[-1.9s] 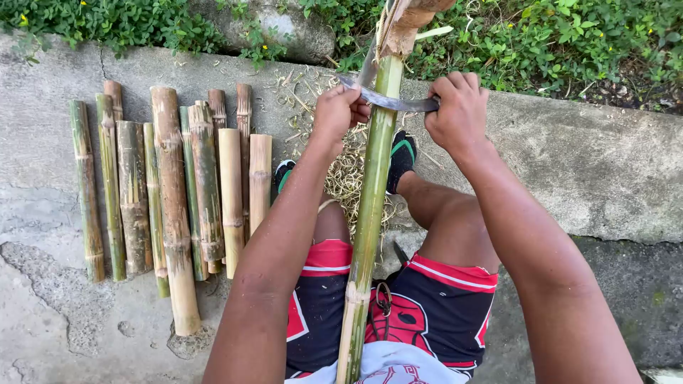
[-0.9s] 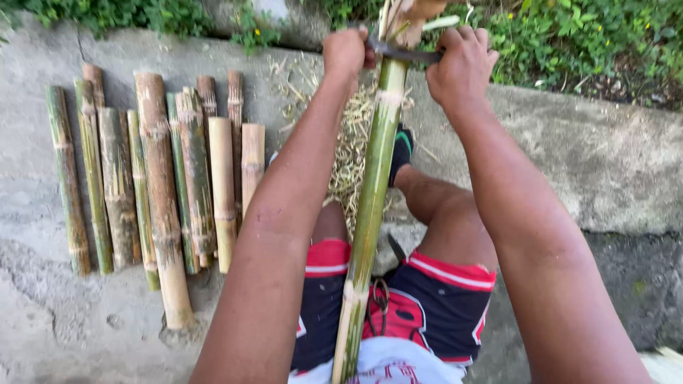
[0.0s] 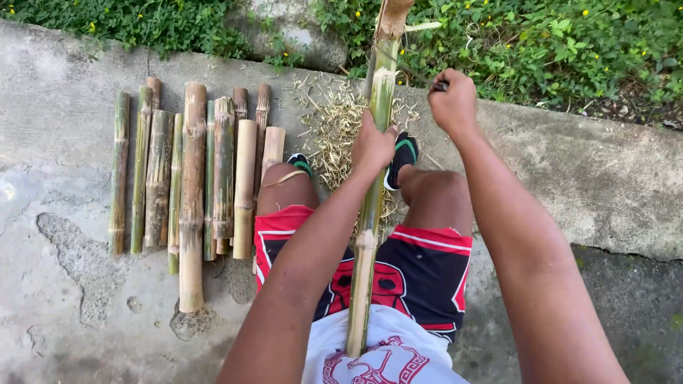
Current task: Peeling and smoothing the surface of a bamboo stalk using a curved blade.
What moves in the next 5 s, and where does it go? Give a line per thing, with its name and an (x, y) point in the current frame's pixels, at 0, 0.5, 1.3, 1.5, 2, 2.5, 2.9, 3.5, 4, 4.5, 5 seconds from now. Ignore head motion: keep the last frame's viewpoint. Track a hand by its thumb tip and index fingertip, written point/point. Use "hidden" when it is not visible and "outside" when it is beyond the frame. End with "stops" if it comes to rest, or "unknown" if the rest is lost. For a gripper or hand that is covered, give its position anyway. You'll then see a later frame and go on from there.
curved metal blade: (418, 77) (402, 86) (399, 73) (401, 57) (396, 89) (395, 92) (400, 74) (403, 56) (406, 51) (397, 82) (395, 90)
left hand: (395, 124)/(369, 108) (371, 69)/(375, 82) (367, 52)/(376, 65) (370, 31)/(377, 41) (370, 63)/(374, 80) (371, 66)/(376, 82) (377, 49)/(382, 65) (377, 29)/(381, 43) (378, 20)/(383, 37) (364, 59)/(372, 74) (367, 64)/(373, 82)
right hand: (435, 88)/(436, 86) (433, 92)/(431, 88) (428, 68)/(427, 73) (430, 55)/(427, 59) (422, 92)/(423, 92) (421, 92)/(423, 93) (422, 73)/(425, 77) (429, 58)/(425, 66) (425, 56)/(422, 60) (427, 86)/(426, 83) (424, 90)/(425, 88)

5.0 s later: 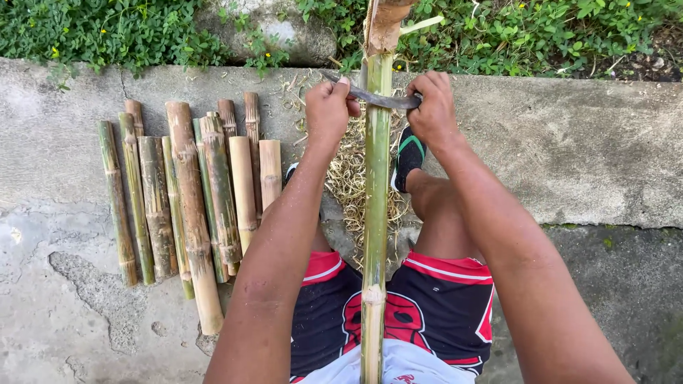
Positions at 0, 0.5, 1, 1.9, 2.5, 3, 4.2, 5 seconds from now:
curved metal blade: (379, 100) (384, 55) (384, 105) (383, 90) (385, 94) (386, 97) (443, 74) (392, 102)
left hand: (344, 78)/(353, 96) (349, 36)/(360, 50) (344, 89)/(356, 101) (345, 74)/(360, 88) (343, 74)/(356, 88) (347, 79)/(360, 91) (385, 151)/(380, 144) (353, 85)/(361, 100)
right hand: (412, 96)/(413, 93) (422, 45)/(420, 50) (425, 103)/(422, 98) (426, 83)/(422, 78) (425, 91)/(422, 90) (427, 90)/(425, 88) (446, 114)/(446, 111) (434, 103)/(431, 98)

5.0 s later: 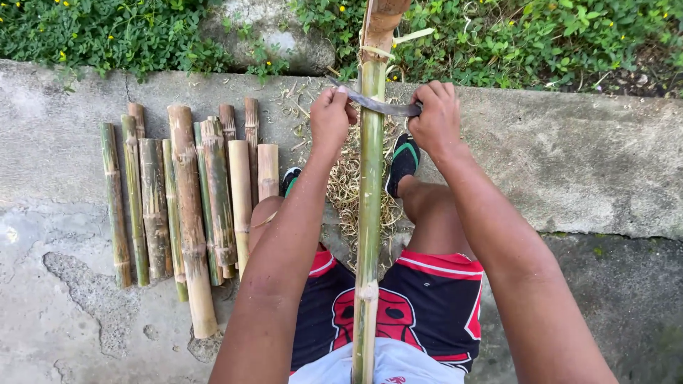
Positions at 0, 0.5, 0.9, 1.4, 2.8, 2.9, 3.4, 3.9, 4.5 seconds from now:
curved metal blade: (379, 107) (382, 75) (384, 91) (378, 95) (373, 93) (374, 86) (383, 84) (378, 79) (380, 117)
left hand: (342, 89)/(350, 104) (342, 51)/(355, 67) (346, 65)/(356, 80) (343, 72)/(355, 89) (334, 78)/(349, 91) (333, 68)/(348, 81) (342, 62)/(352, 77) (341, 57)/(353, 72) (339, 105)/(349, 115)
right hand: (419, 109)/(416, 103) (415, 70)/(414, 72) (417, 100)/(412, 99) (413, 97)/(413, 95) (416, 90)/(413, 83) (416, 82)/(412, 75) (416, 104)/(410, 101) (413, 75)/(414, 76) (423, 108)/(419, 104)

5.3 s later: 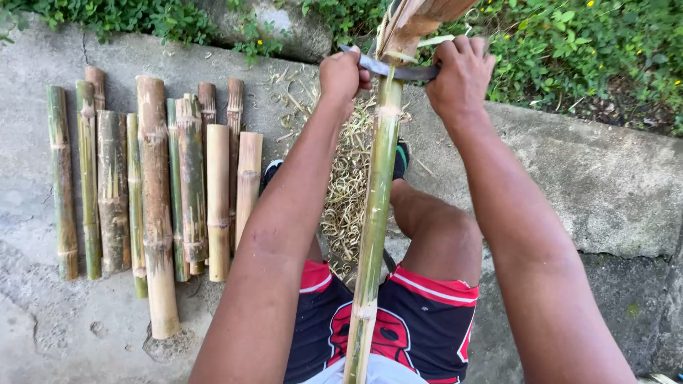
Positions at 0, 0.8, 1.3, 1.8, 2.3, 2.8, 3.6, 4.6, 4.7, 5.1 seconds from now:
curved metal blade: (395, 73) (445, 92) (409, 107) (404, 106) (409, 67) (403, 110) (399, 90) (404, 113) (405, 104) (413, 63)
left hand: (353, 52)/(365, 63) (387, 134)/(384, 126) (372, 80)/(376, 98) (366, 73)/(371, 93) (373, 31)/(380, 51) (362, 84)/(372, 97) (363, 66)/(374, 79) (365, 97)/(373, 110) (366, 87)/(375, 98) (371, 40)/(379, 46)
right hand: (441, 71)/(439, 60) (448, 109)/(448, 109) (446, 113)/(444, 109) (443, 107)/(441, 103) (443, 67)/(441, 65) (447, 112)/(444, 106) (441, 82)/(441, 82) (453, 113)/(449, 107) (454, 101)/(451, 97) (450, 63)/(448, 63)

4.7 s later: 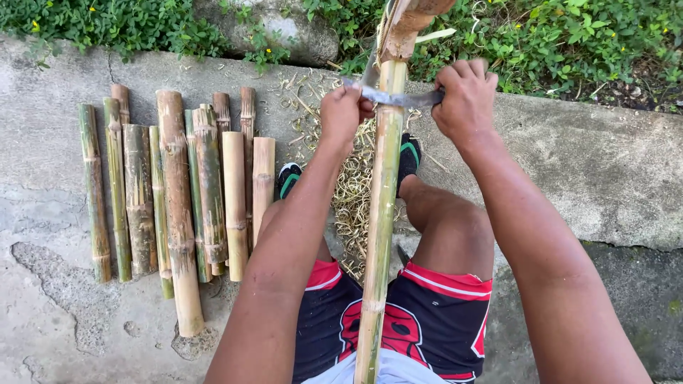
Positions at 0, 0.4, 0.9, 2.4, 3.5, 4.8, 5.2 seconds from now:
curved metal blade: (396, 99) (403, 59) (458, 113) (400, 98) (399, 111) (396, 112) (399, 101)
left hand: (357, 86)/(366, 96) (359, 41)/(369, 46) (375, 168)/(384, 179) (364, 75)/(372, 90) (363, 98)/(369, 109) (358, 96)/(368, 110) (359, 84)/(369, 98)
right hand: (445, 93)/(441, 89) (441, 56)/(438, 56) (457, 122)/(460, 123) (439, 98)/(435, 92) (443, 109)/(441, 104) (448, 108)/(444, 103) (448, 96)/(445, 87)

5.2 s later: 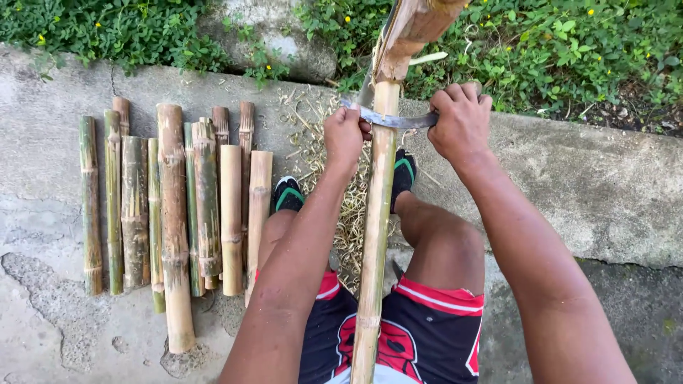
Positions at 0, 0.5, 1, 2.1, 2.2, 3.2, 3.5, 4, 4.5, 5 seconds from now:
curved metal blade: (393, 122) (399, 84) (449, 141) (398, 133) (395, 131) (387, 113) (390, 125) (389, 106) (401, 93) (453, 157)
left hand: (355, 106)/(364, 119) (356, 61)/(363, 78) (388, 189)/(388, 180) (357, 118)/(363, 130) (356, 116)/(365, 128) (349, 95)/(358, 105) (350, 109)/(360, 119) (351, 90)/(362, 98) (360, 73)/(367, 84) (393, 187)/(390, 185)
right hand: (438, 118)/(435, 110) (433, 102)/(422, 102) (450, 184)/(453, 180) (438, 132)/(435, 129) (437, 130)/(435, 125) (431, 112)/(427, 110) (436, 125)/(432, 119) (435, 100)/(432, 95) (439, 104)/(434, 98) (451, 177)/(453, 173)

